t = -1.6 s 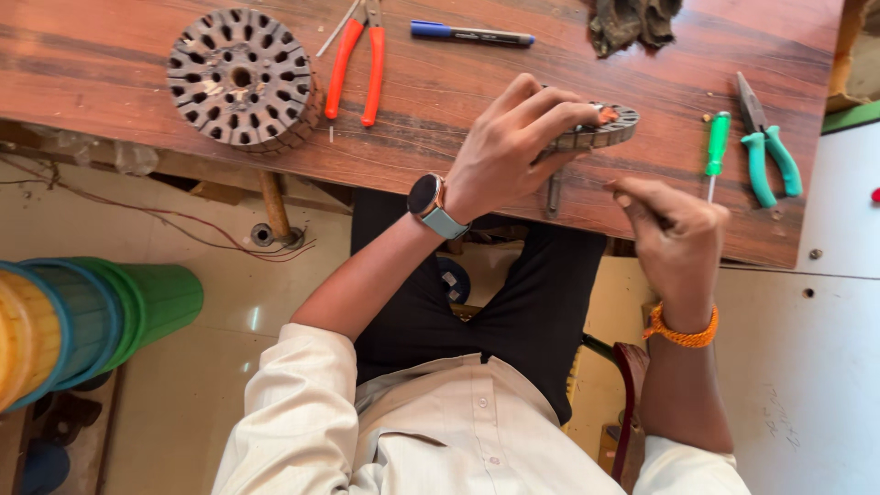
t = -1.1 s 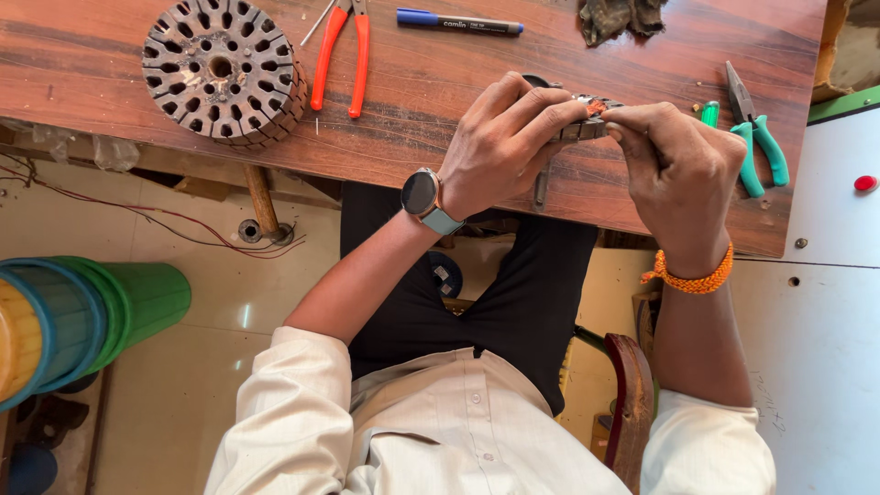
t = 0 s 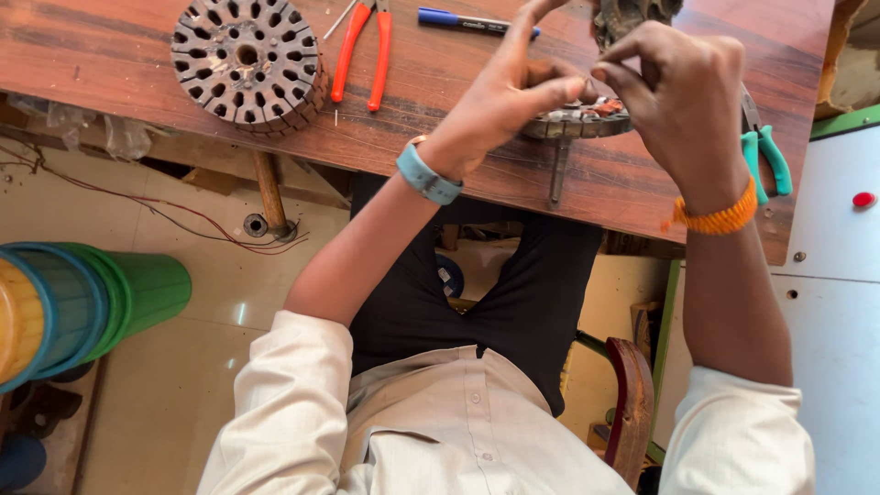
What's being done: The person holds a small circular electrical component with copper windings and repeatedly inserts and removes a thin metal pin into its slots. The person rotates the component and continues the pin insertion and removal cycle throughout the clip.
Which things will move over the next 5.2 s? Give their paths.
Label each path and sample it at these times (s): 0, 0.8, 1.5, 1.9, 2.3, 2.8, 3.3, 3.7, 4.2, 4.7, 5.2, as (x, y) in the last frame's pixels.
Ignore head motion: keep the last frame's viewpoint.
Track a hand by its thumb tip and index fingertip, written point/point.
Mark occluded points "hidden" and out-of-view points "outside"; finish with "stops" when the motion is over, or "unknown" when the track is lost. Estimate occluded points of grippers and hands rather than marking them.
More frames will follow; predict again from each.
small slotted stator with copper windings and shaft: (577, 117) (588, 107) (589, 116) (590, 116) (580, 112) (591, 103) (604, 111) (591, 115) (592, 115) (589, 108) (578, 111)
left hand: (579, 91)/outside (590, 120)/(603, 70) (571, 136)/(595, 100) (577, 138)/(600, 99) (587, 85)/outside (594, 103)/(604, 64) (607, 148)/(637, 91) (584, 140)/(606, 98) (588, 136)/(602, 98) (588, 114)/outside (580, 98)/outside
right hand: (600, 60)/(614, 60) (574, 167)/(576, 163) (662, 139)/(670, 144) (664, 67)/(672, 77) (601, 33)/(605, 28) (602, 117)/(613, 117) (602, 166)/(598, 162) (645, 145)/(654, 154) (631, 114)/(647, 118) (620, 55)/(621, 56) (600, 110)/(613, 104)

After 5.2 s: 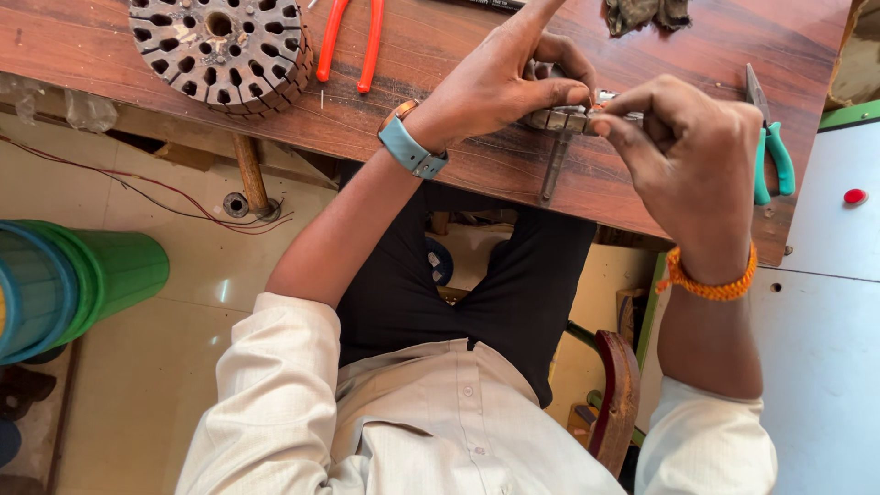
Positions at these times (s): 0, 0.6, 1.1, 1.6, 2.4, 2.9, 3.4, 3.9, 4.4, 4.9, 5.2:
small slotted stator with copper windings and shaft: (577, 111) (590, 112) (591, 117) (594, 114) (586, 107) (595, 112) (595, 112) (590, 107) (598, 108) (603, 108) (609, 109)
left hand: (580, 97)/outside (583, 148)/(605, 70) (577, 139)/(604, 102) (581, 137)/(612, 96) (586, 93)/(605, 56) (592, 133)/(621, 91) (586, 136)/(613, 91) (596, 91)/outside (595, 97)/(611, 64) (603, 109)/(614, 67) (596, 130)/(636, 88)
right hand: (602, 115)/(617, 110) (568, 181)/(568, 173) (663, 159)/(671, 165) (660, 25)/(663, 35) (592, 134)/(603, 134) (638, 169)/(637, 169) (668, 87)/(687, 105) (621, 52)/(637, 60) (596, 142)/(607, 146) (567, 178)/(578, 182) (641, 171)/(634, 172)

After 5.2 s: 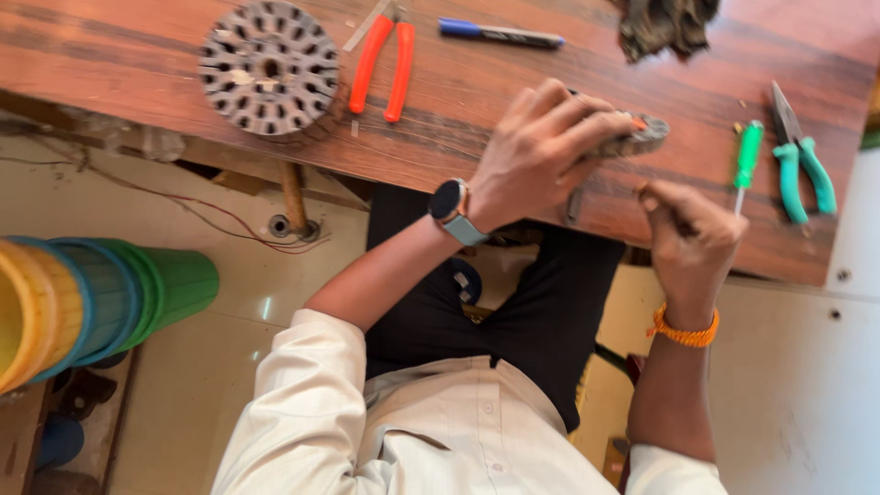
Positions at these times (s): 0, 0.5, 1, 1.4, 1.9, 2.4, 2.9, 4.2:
left hand: (603, 156)/(635, 117) (586, 161)/(615, 125) (590, 157)/(618, 126) (592, 107)/(579, 8) (595, 125)/(614, 87) (607, 157)/(632, 113) (595, 161)/(614, 116) (597, 122)/(616, 58)
right hand: (653, 195)/(646, 196) (653, 125)/(661, 136) (670, 85)/(675, 95) (631, 52)/(630, 53) (608, 162)/(616, 156) (633, 194)/(633, 190) (650, 145)/(655, 144) (607, 155)/(619, 160)

